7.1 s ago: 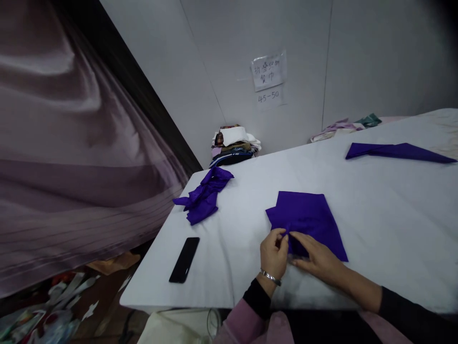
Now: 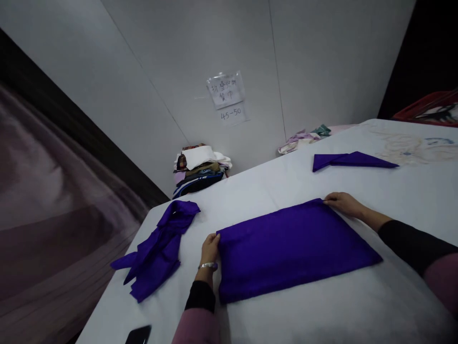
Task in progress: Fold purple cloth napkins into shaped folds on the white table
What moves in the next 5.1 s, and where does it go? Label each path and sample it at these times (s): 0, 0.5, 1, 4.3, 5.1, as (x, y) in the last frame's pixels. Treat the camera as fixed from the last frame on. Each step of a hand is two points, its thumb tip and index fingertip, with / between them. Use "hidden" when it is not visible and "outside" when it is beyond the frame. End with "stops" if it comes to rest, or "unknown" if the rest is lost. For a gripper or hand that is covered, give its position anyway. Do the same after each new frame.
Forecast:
purple cloth napkin: (286, 249) (285, 250) (285, 250) (312, 265) (297, 257)
left hand: (222, 232)/(221, 237) (223, 236)/(221, 240) (223, 235)/(221, 240) (189, 246)/(189, 237) (223, 240)/(223, 235)

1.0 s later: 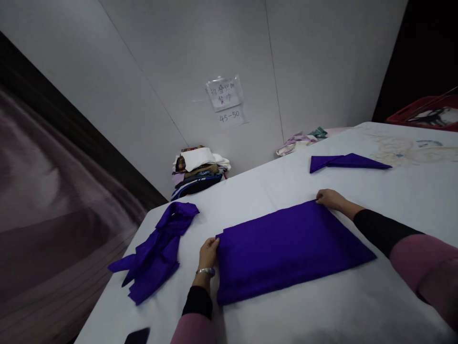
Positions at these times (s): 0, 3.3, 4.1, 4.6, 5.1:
purple cloth napkin: (283, 250) (308, 263) (295, 257) (292, 258) (291, 257)
left hand: (222, 236)/(220, 242) (189, 246)/(189, 237) (222, 241)/(222, 236) (281, 258)/(268, 236) (275, 252)/(260, 233)

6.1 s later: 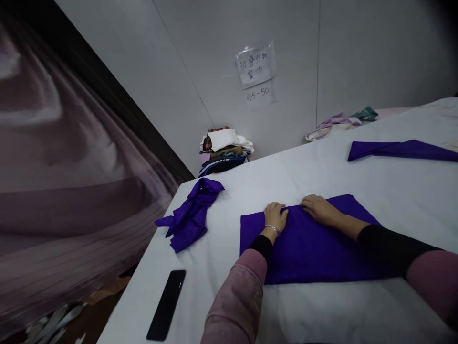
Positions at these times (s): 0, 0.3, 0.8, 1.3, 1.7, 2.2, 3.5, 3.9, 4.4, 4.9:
left hand: (286, 211)/(287, 208) (288, 210)/(289, 210) (285, 209)/(288, 209) (285, 211)/(285, 203) (294, 234)/(284, 216) (294, 232)/(282, 215) (294, 232)/(282, 215) (296, 233)/(283, 216) (306, 236)/(290, 217) (302, 270)/(279, 243)
right hand: (304, 208)/(301, 209) (302, 207)/(300, 210) (303, 205)/(301, 207) (303, 208)/(297, 202) (301, 253)/(295, 229) (375, 245)/(374, 220) (320, 214)/(319, 200) (320, 223)/(319, 203) (303, 241)/(297, 222) (303, 241)/(297, 221)

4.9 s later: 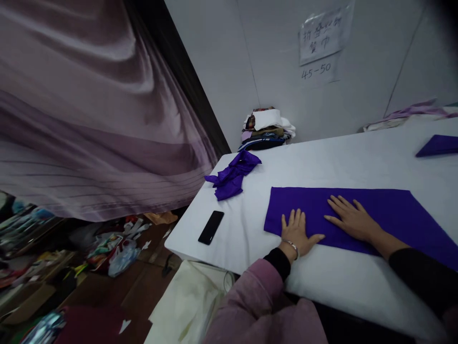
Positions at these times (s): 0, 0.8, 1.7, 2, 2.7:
purple cloth napkin: (347, 218) (347, 218) (347, 218) (336, 216) (326, 208)
left hand: (320, 234)/(303, 212) (314, 222)/(306, 206) (302, 208)/(295, 198) (275, 191)/(270, 184) (269, 186)/(268, 186)
right hand: (327, 218)/(326, 201) (312, 213)/(314, 198) (420, 220)/(426, 204) (398, 198)/(396, 186) (384, 184)/(381, 186)

